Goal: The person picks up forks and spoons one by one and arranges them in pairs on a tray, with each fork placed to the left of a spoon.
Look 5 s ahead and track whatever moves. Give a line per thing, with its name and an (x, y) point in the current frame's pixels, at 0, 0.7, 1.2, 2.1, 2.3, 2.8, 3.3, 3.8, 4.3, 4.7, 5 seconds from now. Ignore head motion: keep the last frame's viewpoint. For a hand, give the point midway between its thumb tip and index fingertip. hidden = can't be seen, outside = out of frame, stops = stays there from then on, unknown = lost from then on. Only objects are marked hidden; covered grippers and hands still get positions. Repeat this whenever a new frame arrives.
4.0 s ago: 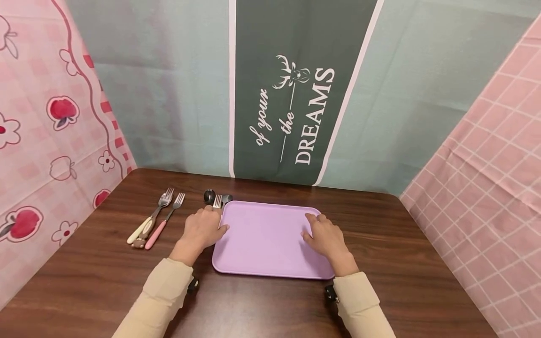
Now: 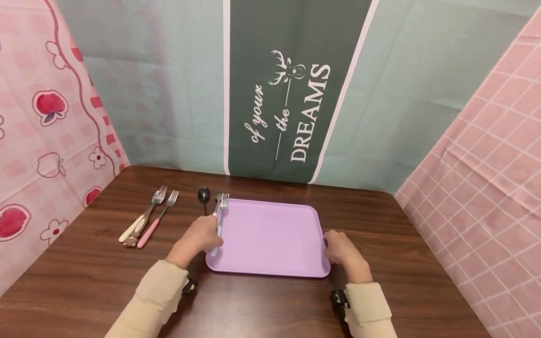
spoon with white printed handle: (215, 213) (215, 213) (215, 213) (215, 213) (215, 213) (215, 213) (210, 214) (206, 213) stops
left hand: (219, 243) (221, 246) (221, 246) (220, 241) (218, 238) (218, 234) (215, 227) (210, 228) stops

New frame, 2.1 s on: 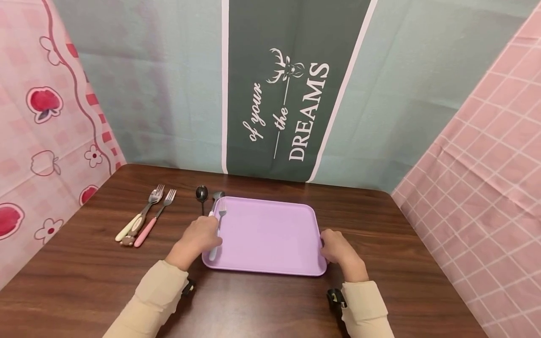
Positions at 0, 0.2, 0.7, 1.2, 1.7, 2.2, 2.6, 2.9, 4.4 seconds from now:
left hand: (219, 240) (216, 237) (216, 234) (213, 226) (209, 227) stops

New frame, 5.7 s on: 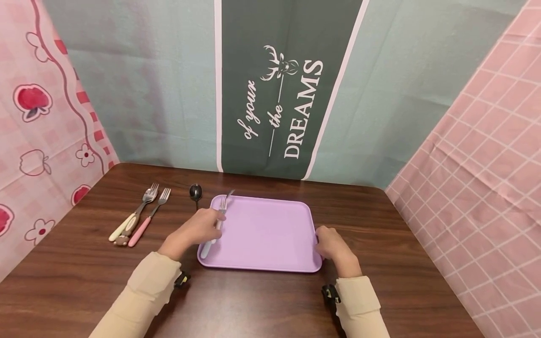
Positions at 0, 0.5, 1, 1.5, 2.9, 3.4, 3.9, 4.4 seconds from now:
spoon with white printed handle: (218, 217) (220, 219) (228, 222) (227, 225) stops
left hand: (225, 228) (225, 232) (231, 237) (230, 243) (229, 247) (229, 248) (232, 243) (232, 236)

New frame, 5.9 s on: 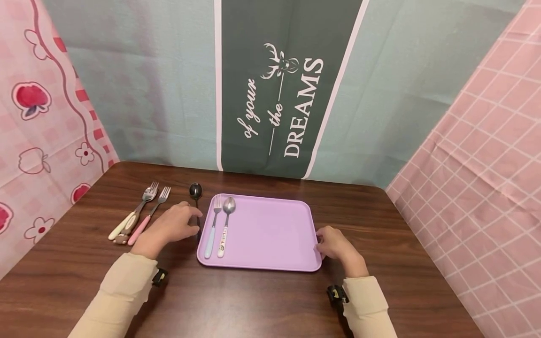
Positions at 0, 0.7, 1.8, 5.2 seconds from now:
left hand: (201, 224) (186, 220) (154, 225) unknown

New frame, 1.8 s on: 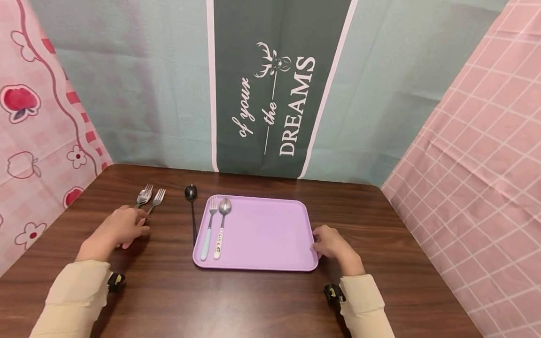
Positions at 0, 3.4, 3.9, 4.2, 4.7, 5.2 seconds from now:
fork with cream handle: (136, 206) hidden hidden (131, 209) (145, 210) (158, 211)

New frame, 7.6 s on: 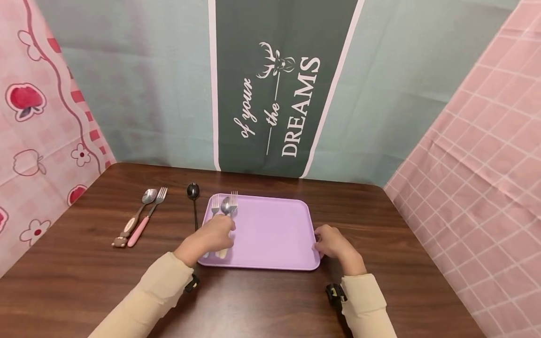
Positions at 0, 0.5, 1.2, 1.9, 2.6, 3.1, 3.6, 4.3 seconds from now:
fork with cream handle: (229, 223) (238, 227) (248, 230) stops
left hand: (231, 240) (241, 243) (251, 245) (253, 244) (253, 244) (253, 245) (254, 244) (256, 239)

